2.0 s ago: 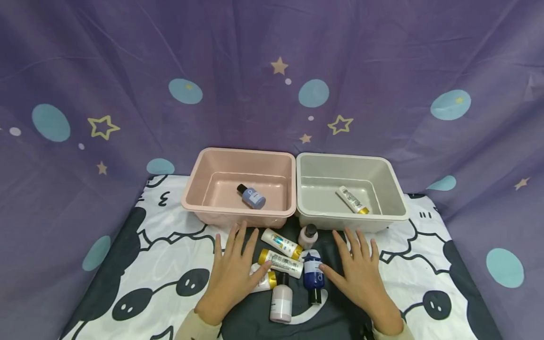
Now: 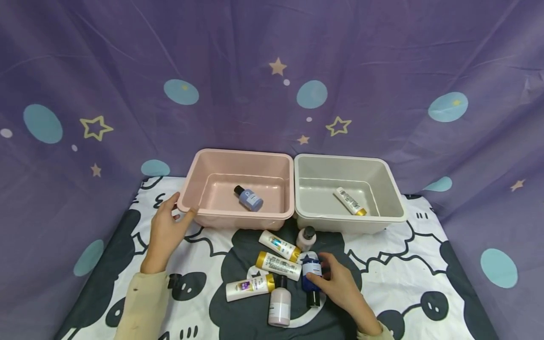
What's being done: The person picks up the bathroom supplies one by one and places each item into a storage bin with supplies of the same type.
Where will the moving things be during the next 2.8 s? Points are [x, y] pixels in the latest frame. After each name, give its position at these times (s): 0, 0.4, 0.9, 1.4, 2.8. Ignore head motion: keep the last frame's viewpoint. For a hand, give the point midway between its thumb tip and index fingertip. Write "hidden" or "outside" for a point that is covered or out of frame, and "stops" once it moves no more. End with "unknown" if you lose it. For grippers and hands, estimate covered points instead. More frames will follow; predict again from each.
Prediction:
dark blue bottle with black cap: [312, 277] [312, 277] [315, 277] [314, 253] [256, 163]
right hand: [306, 264] [306, 264] [309, 263] [311, 238] [251, 152]

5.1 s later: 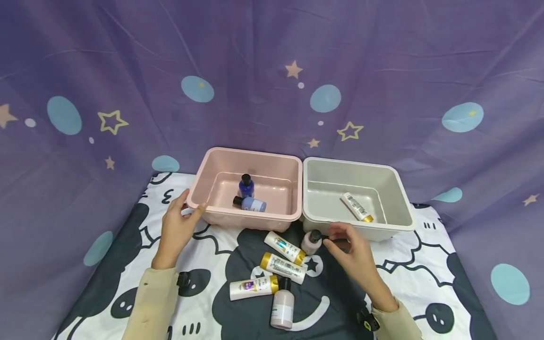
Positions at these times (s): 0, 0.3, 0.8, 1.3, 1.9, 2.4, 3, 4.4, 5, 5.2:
pale pink bottle with black cap: [312, 242] [312, 242] [312, 241] [313, 241] [317, 252] [318, 249] [313, 197] [264, 184] stops
right hand: [321, 234] [317, 238] [309, 241] [310, 241] [317, 245] [320, 239] [315, 188] [258, 157] [273, 165] [283, 181]

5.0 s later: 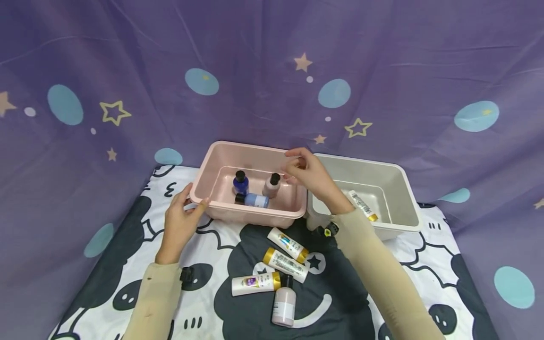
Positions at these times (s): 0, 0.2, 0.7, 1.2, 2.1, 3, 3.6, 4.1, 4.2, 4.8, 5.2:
pale lilac bottle with black cap: [285, 302] [285, 302] [285, 302] [285, 302] [285, 302] [289, 294] [298, 259] [300, 205] [298, 196] [276, 148] [268, 158]
right hand: [279, 161] [289, 178] [307, 236] [295, 277] [276, 284] [285, 274] [295, 243] [297, 190] [296, 180] [273, 136] [262, 148]

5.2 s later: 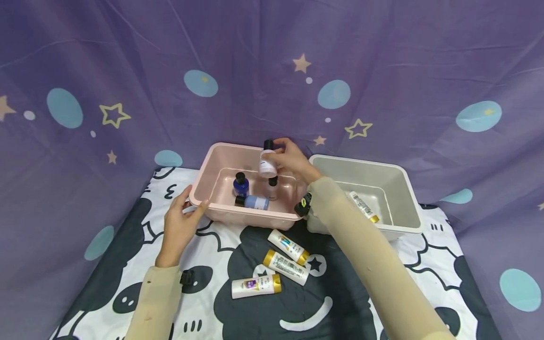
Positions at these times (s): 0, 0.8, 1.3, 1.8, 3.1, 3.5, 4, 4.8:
pale lilac bottle with black cap: [268, 160] [258, 186] stops
left hand: [192, 192] [192, 192] [192, 192] [192, 193] [199, 200] [224, 213] [253, 238] [257, 263]
right hand: [262, 149] [263, 153] [267, 152] [275, 159] [320, 195] [342, 204] [373, 208] [412, 215]

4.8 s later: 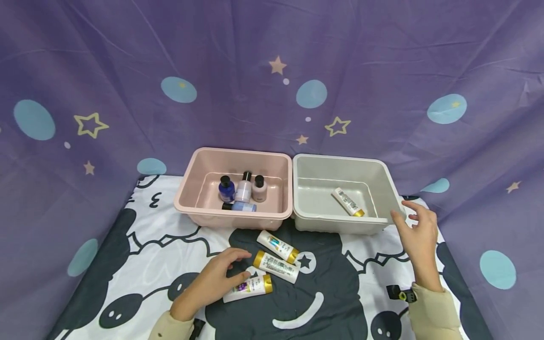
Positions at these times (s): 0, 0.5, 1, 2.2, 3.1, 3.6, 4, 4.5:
white gold-capped bottle with purple label: [247, 288] [248, 288] [248, 288] [251, 293] [276, 240] [301, 203] [330, 173] [355, 170]
left hand: [246, 264] [242, 277] [241, 280] [247, 290] [266, 237] [292, 198] [322, 170] [346, 168]

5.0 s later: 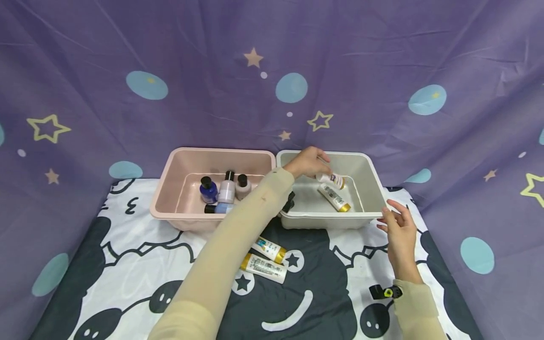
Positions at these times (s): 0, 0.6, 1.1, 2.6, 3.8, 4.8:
white gold-capped bottle with barcode: [264, 267] [264, 267] [264, 267] [264, 269] [266, 270] [282, 253]
left hand: [325, 167] [319, 162] [286, 204] [247, 259] [247, 263] [259, 244]

